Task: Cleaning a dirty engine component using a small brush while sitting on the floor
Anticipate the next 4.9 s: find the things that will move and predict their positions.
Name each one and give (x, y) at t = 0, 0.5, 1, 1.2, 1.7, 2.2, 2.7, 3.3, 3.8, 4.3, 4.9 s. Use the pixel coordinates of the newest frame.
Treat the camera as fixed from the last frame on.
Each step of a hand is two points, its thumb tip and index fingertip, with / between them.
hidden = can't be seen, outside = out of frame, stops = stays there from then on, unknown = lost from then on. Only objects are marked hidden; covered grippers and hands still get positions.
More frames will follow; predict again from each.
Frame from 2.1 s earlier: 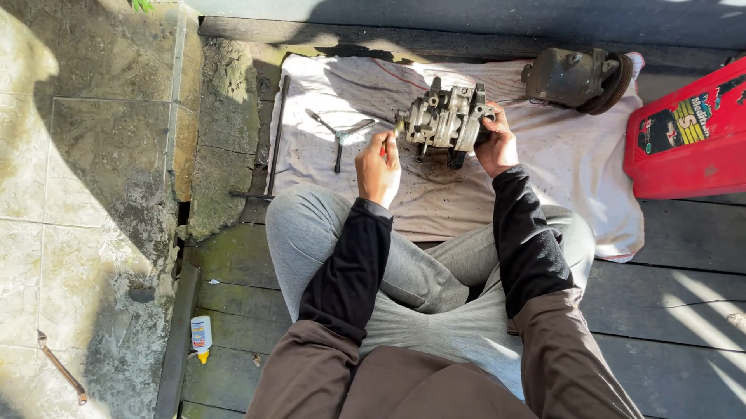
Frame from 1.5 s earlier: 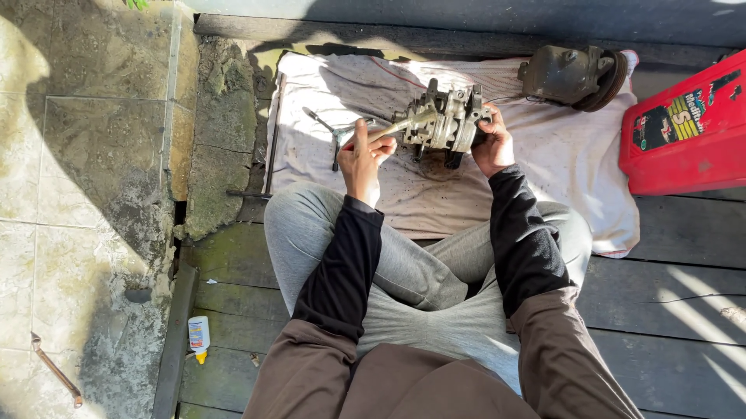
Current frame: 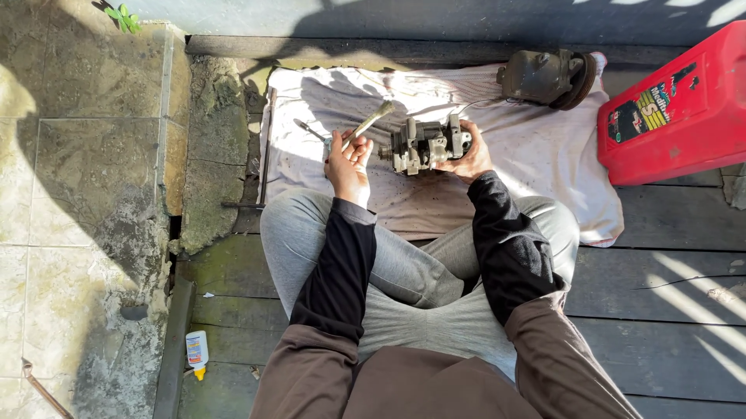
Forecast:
grey metal engine component: (428, 145) (441, 132) (460, 125) (460, 124) (462, 123) (459, 121) (460, 120) (463, 117) (450, 119) (449, 115) (447, 113)
small brush with red-tipped handle: (365, 126) (361, 133) (393, 131) (389, 123) (401, 137) (404, 130) (403, 139) (403, 128) (392, 146) (396, 149) (400, 147)
left hand: (332, 129)/(349, 131) (354, 127)/(362, 132) (386, 127)/(394, 129) (383, 125)/(388, 121) (398, 130)/(408, 133) (399, 129)/(406, 128) (398, 137)/(406, 141) (393, 127)/(402, 127) (383, 137)/(391, 142) (392, 141)/(397, 144) (397, 141)/(400, 145)
right hand: (434, 160)/(457, 117) (452, 138)/(470, 110) (479, 125)/(486, 113) (482, 121)/(488, 107) (484, 121)/(490, 110) (478, 122)/(484, 112) (483, 119)/(488, 112) (485, 118)/(489, 113) (466, 120)/(481, 105) (461, 116)/(477, 108) (462, 121)/(480, 97)

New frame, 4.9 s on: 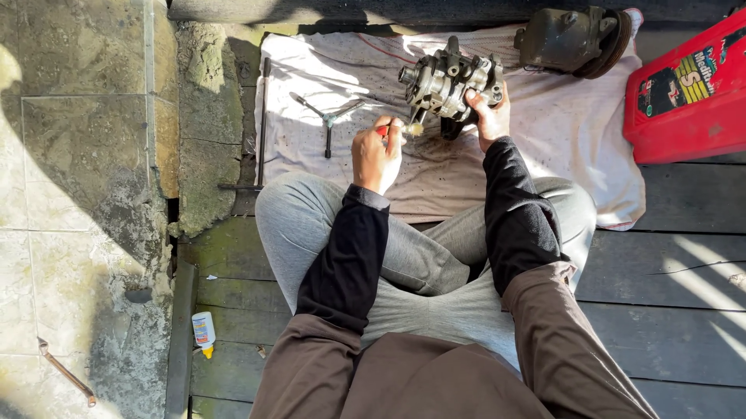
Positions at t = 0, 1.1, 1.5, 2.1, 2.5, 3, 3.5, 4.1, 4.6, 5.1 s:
grey metal engine component: (453, 85) (435, 72) (434, 71) (454, 94) (444, 102) (435, 103) (435, 102) (438, 99) stops
small brush with red-tipped handle: (400, 129) (394, 127) (391, 124) (385, 114) (390, 129) (384, 125) (392, 126) (410, 121) (418, 129) (424, 123)
left hand: (396, 123)/(400, 127) (394, 130)/(396, 127) (390, 126)/(392, 124) (385, 118)/(390, 112) (393, 129)/(399, 130) (379, 127)/(387, 125) (387, 126)/(393, 124) (414, 121)/(419, 114) (424, 128)/(424, 131) (429, 125)/(437, 117)
right hand: (469, 95)/(491, 66) (446, 65)/(484, 52) (450, 64)/(483, 55) (476, 89)/(481, 97) (459, 98)/(472, 100) (429, 125)/(458, 86) (427, 128)/(453, 91) (458, 111)/(487, 91) (481, 98)/(479, 92) (503, 90)/(476, 88)

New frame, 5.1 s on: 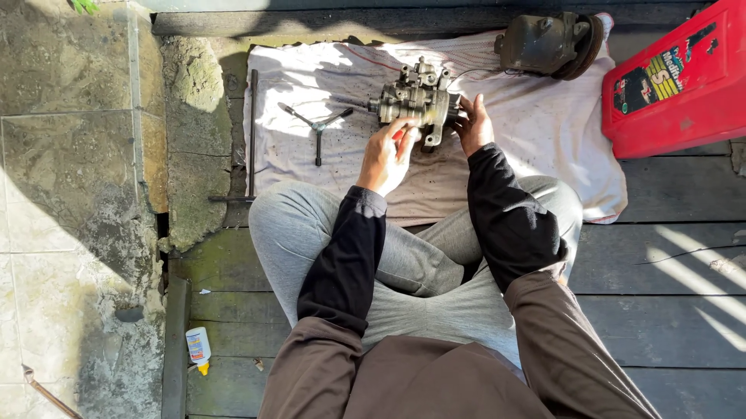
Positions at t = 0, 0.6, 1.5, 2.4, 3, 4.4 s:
grey metal engine component: (418, 102) (417, 102) (417, 98) (414, 95) (411, 90) (412, 88)
small brush with red-tipped handle: (408, 127) (410, 123) (398, 118) (374, 112) (376, 128) (376, 118)
left hand: (413, 129)/(420, 121) (416, 124)/(421, 118) (399, 122)/(402, 115) (377, 113)/(379, 117) (371, 113)/(372, 125) (377, 110)/(379, 112)
right hand: (482, 94)/(457, 94) (492, 92)/(455, 95) (484, 90)/(455, 92) (480, 84)/(454, 86) (478, 79)/(452, 79) (477, 77)/(453, 78)

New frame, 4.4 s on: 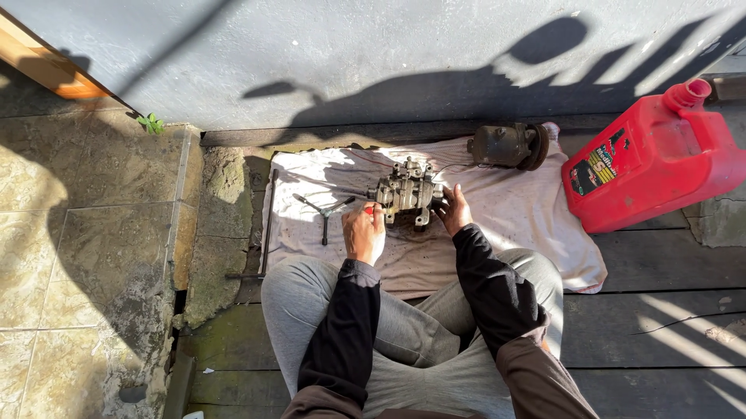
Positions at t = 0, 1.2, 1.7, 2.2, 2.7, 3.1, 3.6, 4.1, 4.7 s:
small brush with red-tipped handle: (378, 212) (392, 223) (391, 206) (403, 212) (411, 200) (402, 185) (401, 193) (377, 189) (367, 195)
left hand: (378, 206)/(380, 208) (395, 220)/(396, 221) (392, 208)/(394, 202) (407, 214)/(412, 204) (414, 204)/(416, 199) (401, 194)/(404, 183) (399, 200)/(401, 195) (381, 194)/(379, 187) (365, 194)/(366, 196)

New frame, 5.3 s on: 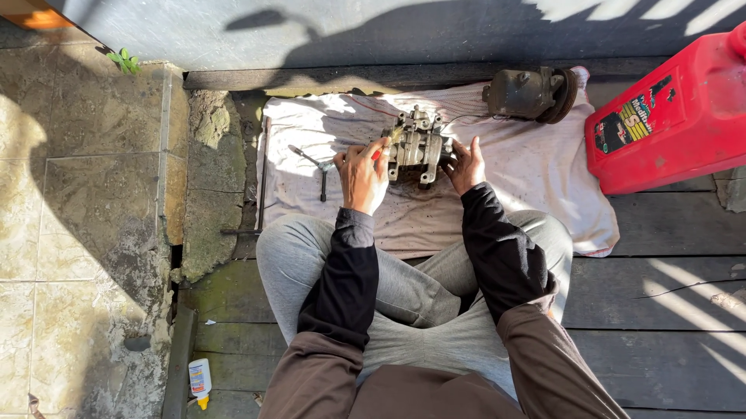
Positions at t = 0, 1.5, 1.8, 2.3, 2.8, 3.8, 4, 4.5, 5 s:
small brush with red-tipped handle: (386, 145) (410, 154) (418, 157) (417, 149) (423, 155) (417, 160) (415, 155) (411, 154) (398, 155)
left hand: (386, 150)/(388, 143) (410, 159)/(414, 150) (420, 161)/(422, 156) (422, 151)/(423, 149) (421, 158)/(426, 155) (416, 159)/(416, 156) (415, 156)/(415, 153) (408, 150)/(412, 155) (401, 150)/(400, 156)

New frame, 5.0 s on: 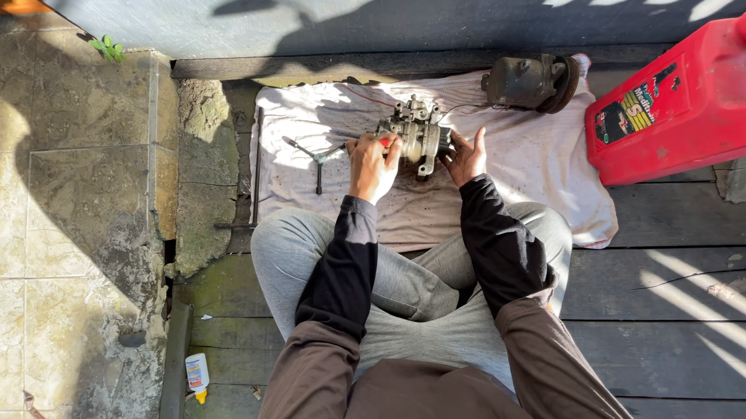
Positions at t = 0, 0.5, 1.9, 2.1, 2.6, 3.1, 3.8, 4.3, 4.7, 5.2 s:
small brush with red-tipped handle: (395, 142) (397, 148) (386, 133) (375, 136) (368, 138) (377, 143) (370, 140) (391, 133) (392, 145) (405, 156)
left hand: (399, 137)/(398, 143) (401, 144)/(402, 144) (392, 135)/(383, 145) (381, 135)/(376, 135) (370, 135)/(370, 136) (381, 144)/(376, 146) (373, 136)/(371, 143) (389, 139)/(394, 132) (393, 150)/(397, 143) (409, 157)/(414, 157)
right hand: (487, 127)/(446, 128) (499, 128)/(450, 124) (458, 139)/(461, 132) (452, 136)/(451, 134) (448, 144)/(454, 136) (454, 138)/(452, 130) (489, 127)/(454, 130) stops

